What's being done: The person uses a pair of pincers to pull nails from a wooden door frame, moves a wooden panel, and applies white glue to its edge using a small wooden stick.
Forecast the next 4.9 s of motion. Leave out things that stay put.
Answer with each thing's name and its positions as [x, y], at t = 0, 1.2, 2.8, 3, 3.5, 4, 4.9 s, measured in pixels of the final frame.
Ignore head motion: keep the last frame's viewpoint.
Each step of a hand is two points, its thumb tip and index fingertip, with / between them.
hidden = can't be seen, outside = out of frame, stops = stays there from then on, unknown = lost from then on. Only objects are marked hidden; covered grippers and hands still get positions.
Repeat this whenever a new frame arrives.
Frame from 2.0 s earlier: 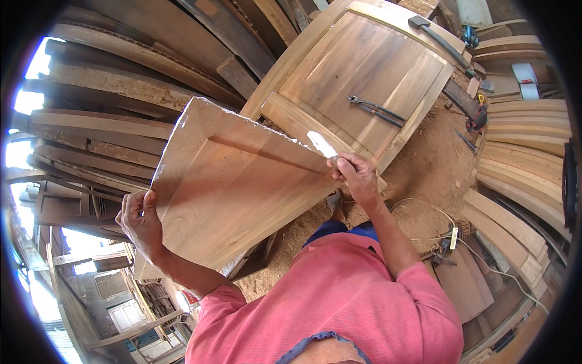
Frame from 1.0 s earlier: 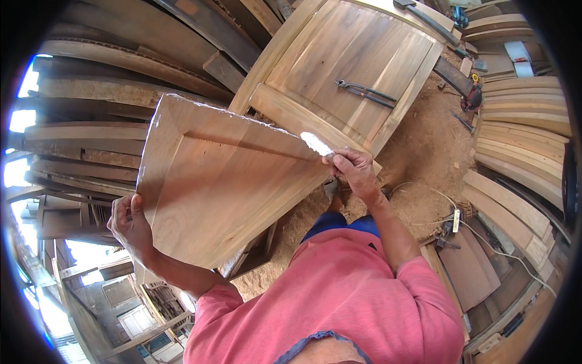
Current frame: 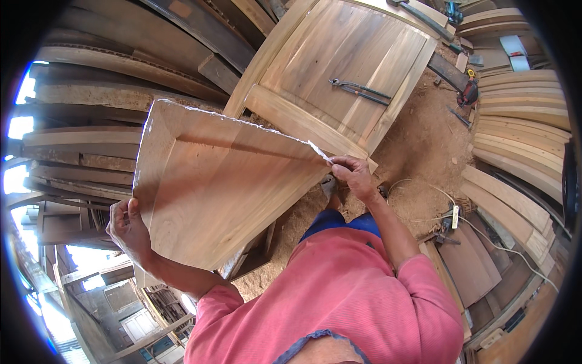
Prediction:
small glue-coated wooden stick: [320, 153] [329, 158] [344, 158] [338, 160] [328, 166] [339, 162] [357, 162]
right hand: [336, 167]/[331, 160] [340, 173]/[337, 166] [353, 170]/[350, 165] [351, 169]/[348, 165] [342, 179]/[340, 172] [344, 177]/[343, 172] [364, 173]/[360, 172]

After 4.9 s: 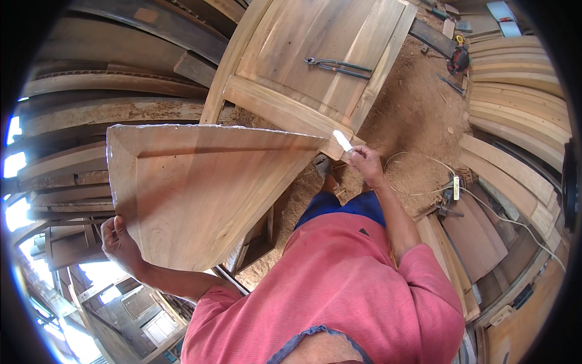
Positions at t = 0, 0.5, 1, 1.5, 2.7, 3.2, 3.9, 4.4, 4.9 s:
small glue-coated wooden stick: [344, 142] [334, 150] [333, 142] [330, 143] [334, 141] [336, 146] [336, 141] [332, 156] [319, 140]
left hand: [117, 213]/[118, 221] [117, 214]/[118, 222] [116, 215]/[119, 223] [117, 216]/[119, 224] [119, 231]/[122, 239] [119, 229]/[121, 238] [119, 233]/[122, 239] [118, 225]/[119, 235] [119, 231]/[122, 239]
right hand: [352, 153]/[348, 152] [344, 164]/[343, 160] [342, 156]/[339, 152] [345, 152]/[340, 152] [345, 152]/[344, 155] [345, 159]/[343, 158] [343, 157]/[341, 155] [344, 166]/[343, 164] [329, 158]/[327, 154]

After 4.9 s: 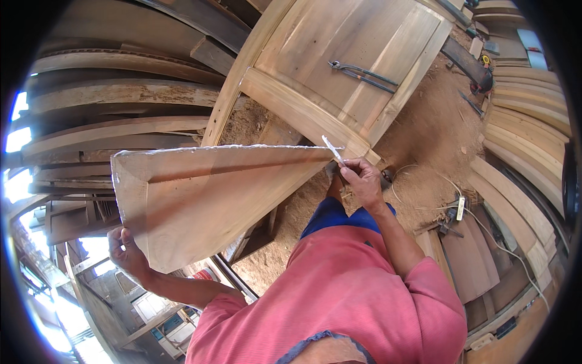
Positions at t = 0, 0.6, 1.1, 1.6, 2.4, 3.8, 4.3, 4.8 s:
large wooden panel: [206, 198] [202, 197] [213, 212] [236, 247] [238, 251] [225, 249] [213, 223] [209, 209]
small glue-coated wooden stick: [334, 151] [286, 154] [342, 133] [340, 124] [355, 144] [324, 163] [316, 161] [306, 156]
left hand: [123, 226]/[125, 233] [129, 220]/[129, 227] [139, 258]/[139, 261] [163, 298]/[155, 295] [165, 304]/[157, 296] [158, 295]/[149, 287] [150, 274]/[140, 270] [140, 248]/[134, 253]
right hand: [342, 171]/[341, 166] [307, 176]/[304, 166] [362, 139]/[359, 139] [357, 128]/[352, 129] [367, 137]/[367, 140] [341, 150]/[333, 155] [335, 163]/[326, 159] [325, 177]/[317, 162]

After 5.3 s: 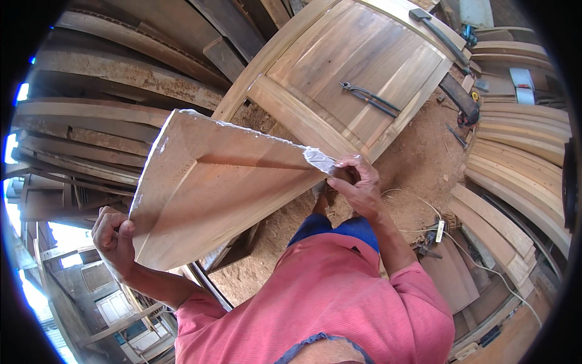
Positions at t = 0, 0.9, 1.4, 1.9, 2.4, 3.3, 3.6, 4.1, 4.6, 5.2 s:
large wooden panel: [221, 189] [225, 199] [232, 237] [240, 239] [237, 226] [218, 200] [217, 196] [219, 192] [210, 191] [213, 196]
small glue-coated wooden stick: [321, 161] [350, 152] [337, 166] [342, 184] [335, 176] [335, 164] [345, 163] [357, 159] [298, 142] [307, 139]
left hand: [131, 218]/[124, 226] [135, 234]/[125, 237] [159, 290]/[142, 277] [159, 295]/[143, 278] [146, 267]/[131, 263] [129, 232]/[124, 234] [130, 225]/[123, 230] [128, 220]/[123, 226] [134, 215]/[127, 219] [137, 220]/[129, 224]
right hand: [332, 180]/[340, 167] [363, 170]/[360, 162] [361, 165]/[352, 159] [361, 192]/[356, 178] [345, 191]/[350, 178] [348, 173]/[353, 164] [354, 173]/[359, 165] [365, 174]/[367, 167] [320, 150]/[323, 140] [325, 144]/[331, 135]

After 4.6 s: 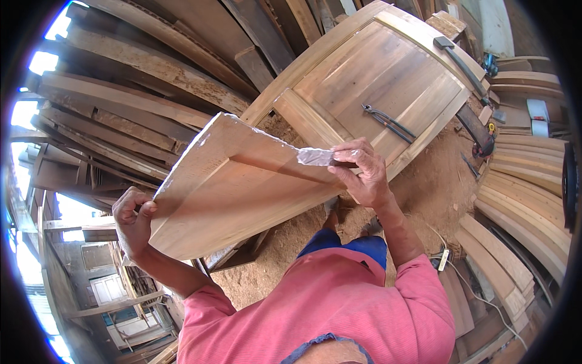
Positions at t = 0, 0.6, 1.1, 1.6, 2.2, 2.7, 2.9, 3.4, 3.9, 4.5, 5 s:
large wooden panel: [232, 191] [234, 196] [233, 195] [241, 212] [244, 218] [256, 243] [257, 242] [246, 237] [238, 204] [232, 201] [230, 199]
small glue-coated wooden stick: [317, 157] [326, 155] [330, 162] [366, 194] [366, 187] [364, 186] [366, 175] [339, 186] [339, 155] [313, 132] [277, 119]
left hand: [158, 201]/[149, 204] [160, 206]/[150, 209] [157, 208]/[148, 211] [151, 233]/[142, 236] [153, 241]/[142, 240] [175, 284]/[160, 271] [179, 287]/[163, 269] [173, 270]/[156, 255] [160, 215]/[151, 218] [164, 204]/[154, 205] [164, 198]/[153, 199]
right hand: [336, 167]/[340, 158] [341, 162]/[347, 154] [350, 171]/[355, 161] [362, 209]/[366, 205] [361, 202]/[366, 198] [381, 187]/[380, 186] [384, 173]/[379, 173] [366, 180]/[362, 174] [355, 173]/[362, 158] [326, 146]/[335, 136] [304, 130]/[310, 119]

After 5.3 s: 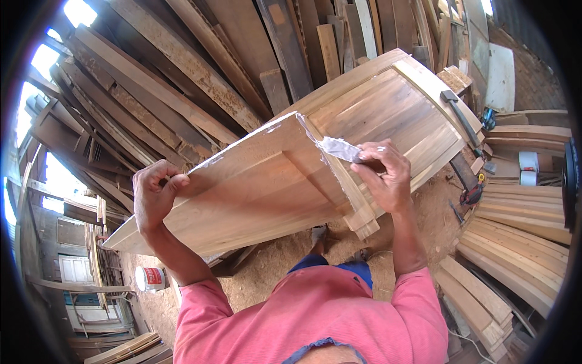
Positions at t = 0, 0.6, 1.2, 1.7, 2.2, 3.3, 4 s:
large wooden panel: [253, 194] [248, 193] [257, 193] [260, 195] [259, 192] [223, 215] [256, 227]
small glue-coated wooden stick: [342, 150] [351, 173] [354, 214] [345, 209] [346, 208] [414, 178] [376, 165]
left hand: [188, 179]/[176, 178] [179, 176]/[169, 177] [170, 174]/[162, 179] [173, 174]/[166, 179] [173, 171]/[164, 178] [199, 159]/[189, 154] [170, 219]/[158, 223]
right hand: [356, 164]/[364, 156] [360, 188]/[367, 180] [351, 225]/[352, 225] [337, 221]/[342, 219] [338, 220]/[341, 220] [396, 196]/[405, 188] [390, 171]/[384, 167]

